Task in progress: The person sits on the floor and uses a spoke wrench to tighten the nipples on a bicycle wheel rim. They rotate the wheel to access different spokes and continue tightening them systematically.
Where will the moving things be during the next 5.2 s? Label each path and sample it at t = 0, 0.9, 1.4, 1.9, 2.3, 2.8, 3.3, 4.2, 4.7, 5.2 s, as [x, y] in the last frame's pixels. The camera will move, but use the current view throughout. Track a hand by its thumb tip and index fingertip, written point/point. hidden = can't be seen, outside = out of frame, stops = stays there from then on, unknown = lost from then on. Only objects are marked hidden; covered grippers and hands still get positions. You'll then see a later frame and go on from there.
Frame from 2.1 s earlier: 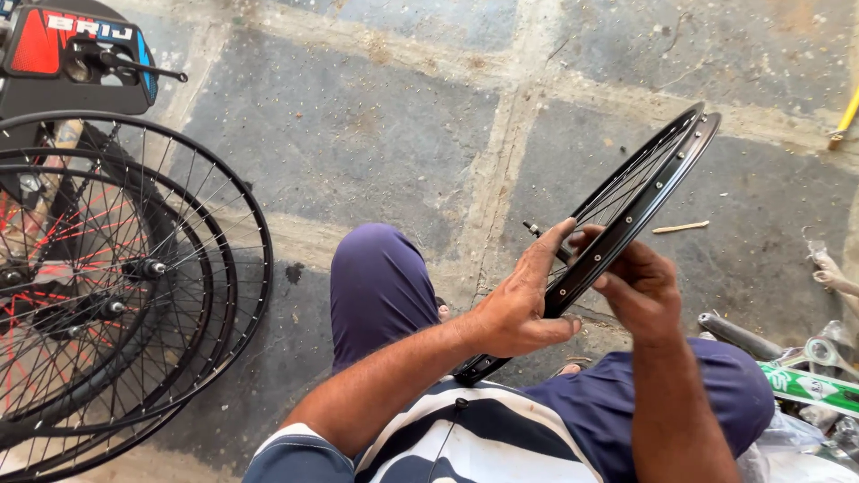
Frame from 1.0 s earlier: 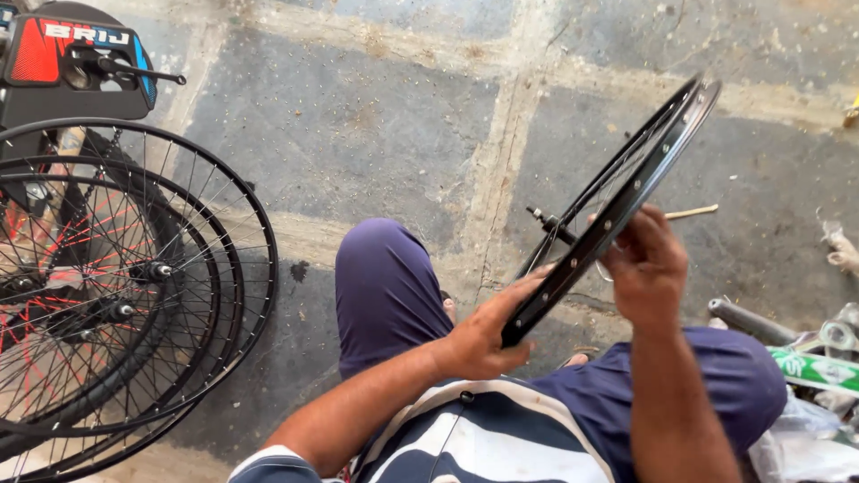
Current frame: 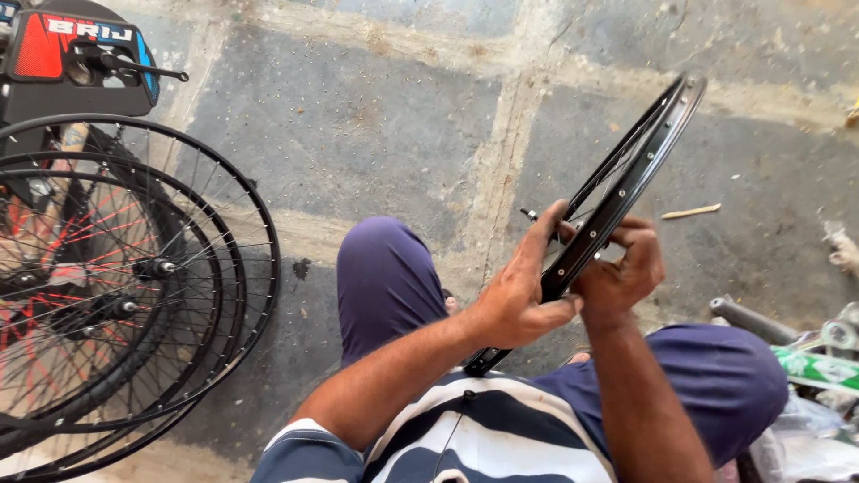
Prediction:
black spoked bicycle wheel: [574, 236] [572, 232] [564, 232] [590, 221] [578, 227] [611, 198] [583, 211] [578, 214] [573, 217] [613, 200]
left hand: [570, 309]/[553, 208] [567, 303]/[554, 201] [562, 290]/[552, 193] [646, 222]/[624, 160] [553, 196]/[541, 214] [563, 165]/[566, 171] [547, 187]/[538, 204] [547, 185]/[538, 202] [551, 180]/[517, 183] [638, 286]/[659, 203]
right hand: [569, 226]/[610, 237] [601, 234]/[586, 214] [569, 231]/[563, 216] [661, 178]/[648, 197] [593, 208]/[585, 206] [653, 182]/[631, 192] [615, 185]/[601, 190] [611, 187]/[595, 194] [596, 187]/[585, 191] [593, 202]/[571, 191]

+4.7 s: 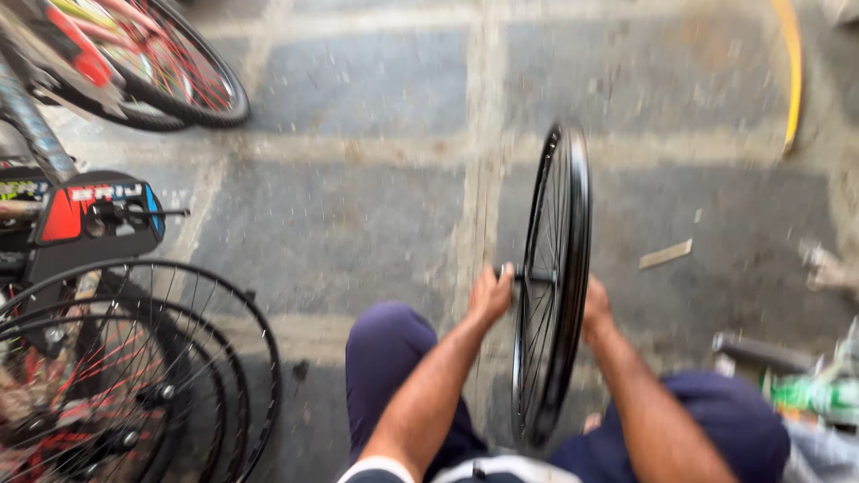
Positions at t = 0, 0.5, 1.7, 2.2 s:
black spoked bicycle wheel: [548, 280] [565, 259] [587, 266] [559, 272]
small round metal spoke wrench: hidden hidden [610, 349] [561, 337]
left hand: [520, 250]/[493, 256] [612, 342]/[606, 262] [559, 417]/[507, 332] [521, 372]/[493, 317]
right hand: [559, 251]/[550, 256] [557, 266]/[537, 258] [607, 310]/[572, 309] [550, 277]/[532, 299]

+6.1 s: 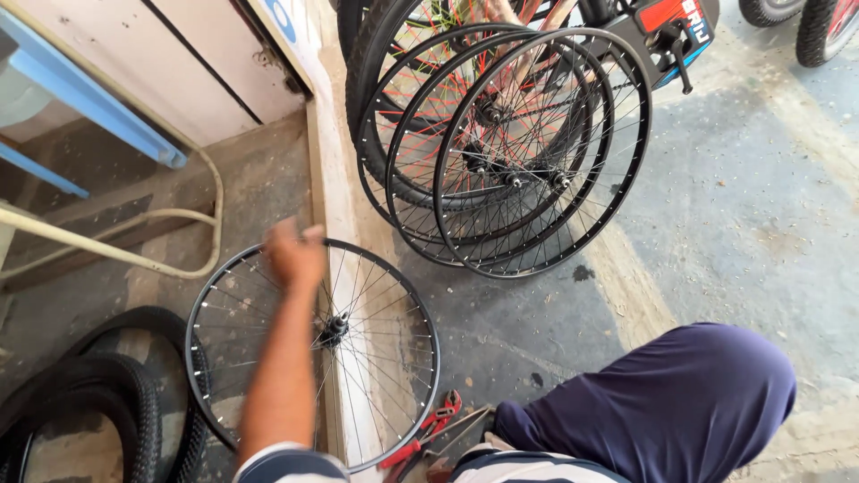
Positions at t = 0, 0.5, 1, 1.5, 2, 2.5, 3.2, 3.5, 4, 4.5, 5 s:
black spoked bicycle wheel: [550, 172] [561, 169] [686, 214] [718, 265] stops
black spoked bicycle wheel: [502, 169] [502, 169] [502, 169] [502, 169] [473, 155] [610, 212] [659, 211] stops
black spoked bicycle wheel: [474, 158] [474, 158] [474, 158] [474, 158] [474, 158] [474, 158] [474, 158] [474, 158] [633, 146] outside outside
left hand: [320, 216]/[288, 204] [495, 135]/[469, 136] [629, 226]/[607, 223] [633, 261]/[619, 263] [444, 90]/[398, 84] [650, 229]/[654, 192] [534, 65]/[521, 48] unknown

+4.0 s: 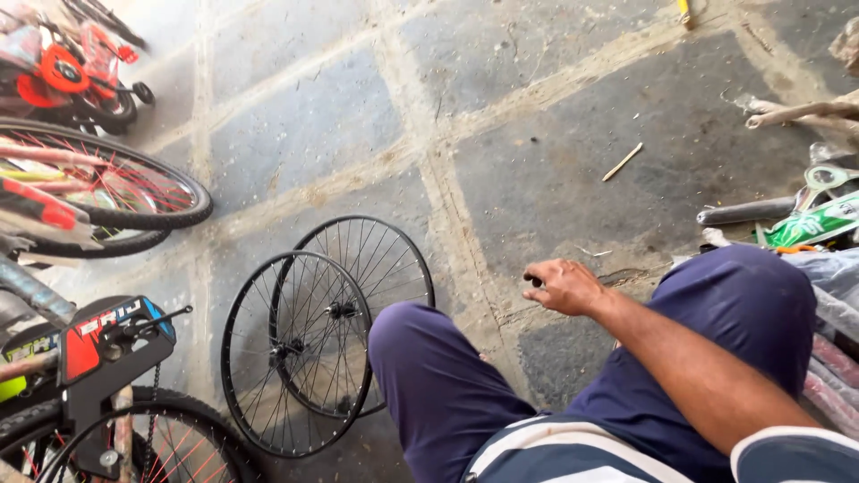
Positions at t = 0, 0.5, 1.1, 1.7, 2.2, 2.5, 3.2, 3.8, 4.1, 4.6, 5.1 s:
black spoked bicycle wheel: [172, 426] [202, 256] [505, 215] [527, 225] [519, 244] [526, 248] [526, 250] [505, 261] [514, 260] [516, 246] [505, 270]
small round metal spoke wrench: [534, 280] [559, 262] [602, 248] hidden hidden hidden [539, 210] [522, 230] [514, 240] [500, 256] [491, 292]
right hand: [508, 291]/[515, 275] [532, 271]/[538, 249] [579, 253]/[588, 234] [553, 177]/[555, 187] [522, 203]/[523, 216] [519, 191]/[521, 212] [505, 225]/[523, 205] [490, 222]/[499, 209] [510, 187]/[511, 210] [488, 261]/[504, 266] [480, 297]/[480, 291]

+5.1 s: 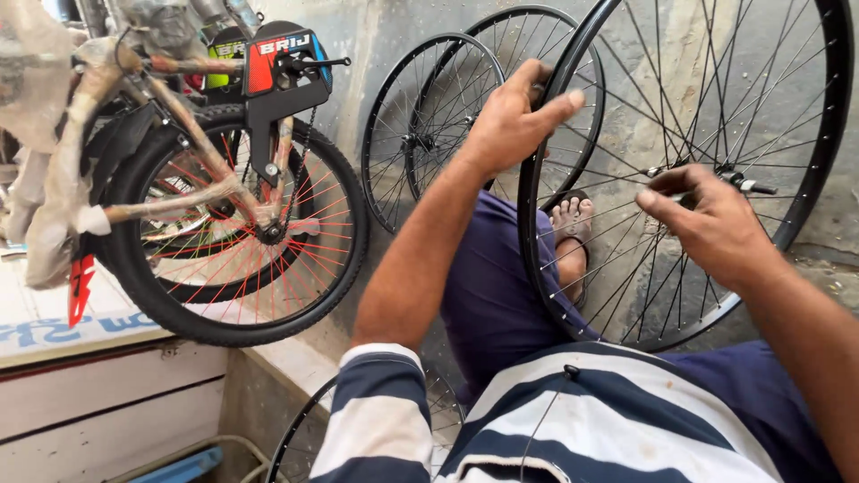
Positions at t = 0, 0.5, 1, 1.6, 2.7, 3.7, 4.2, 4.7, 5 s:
small round metal spoke wrench: [660, 197] [596, 226] [577, 237] [569, 232] [546, 239] [541, 242] [539, 238] [563, 237] [536, 235]
left hand: [573, 101]/[554, 88] [595, 101]/[564, 113] [590, 100]/[564, 105] [585, 99]/[560, 106] [575, 102]/[551, 116] [559, 105]/[538, 117] [558, 100]/[534, 118] [552, 145]/[533, 93] [548, 139]/[530, 140]
right hand: [640, 198]/[646, 188] [603, 234]/[594, 219] [580, 255]/[574, 234] [579, 254]/[571, 234] [544, 264]/[538, 238] [543, 268]/[531, 224] [546, 254]/[536, 232] [566, 260]/[562, 241] [545, 236]/[540, 225]

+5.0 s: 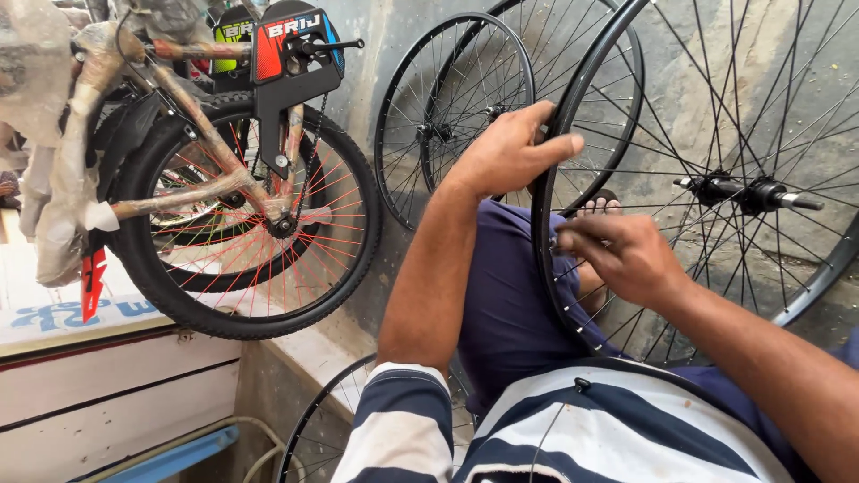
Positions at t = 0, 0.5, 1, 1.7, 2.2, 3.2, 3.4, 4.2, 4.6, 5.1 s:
small round metal spoke wrench: [560, 243] [562, 245] [563, 247] [565, 248] [561, 246] [594, 228] [559, 238] stops
left hand: [579, 142]/[558, 140] [584, 135]/[561, 135] [582, 135]/[563, 141] [586, 132]/[566, 134] [586, 129]/[567, 134] [578, 159]/[556, 90] [572, 167]/[551, 97] [578, 167]/[569, 110] stops
right hand: [569, 245]/[564, 232] [559, 266]/[553, 236] [560, 264]/[564, 242] [573, 278]/[557, 231] [562, 259]/[565, 234] [601, 256]/[599, 236] [569, 249]/[562, 232] [571, 258]/[574, 221] [567, 264]/[565, 226] [557, 262]/[562, 231]

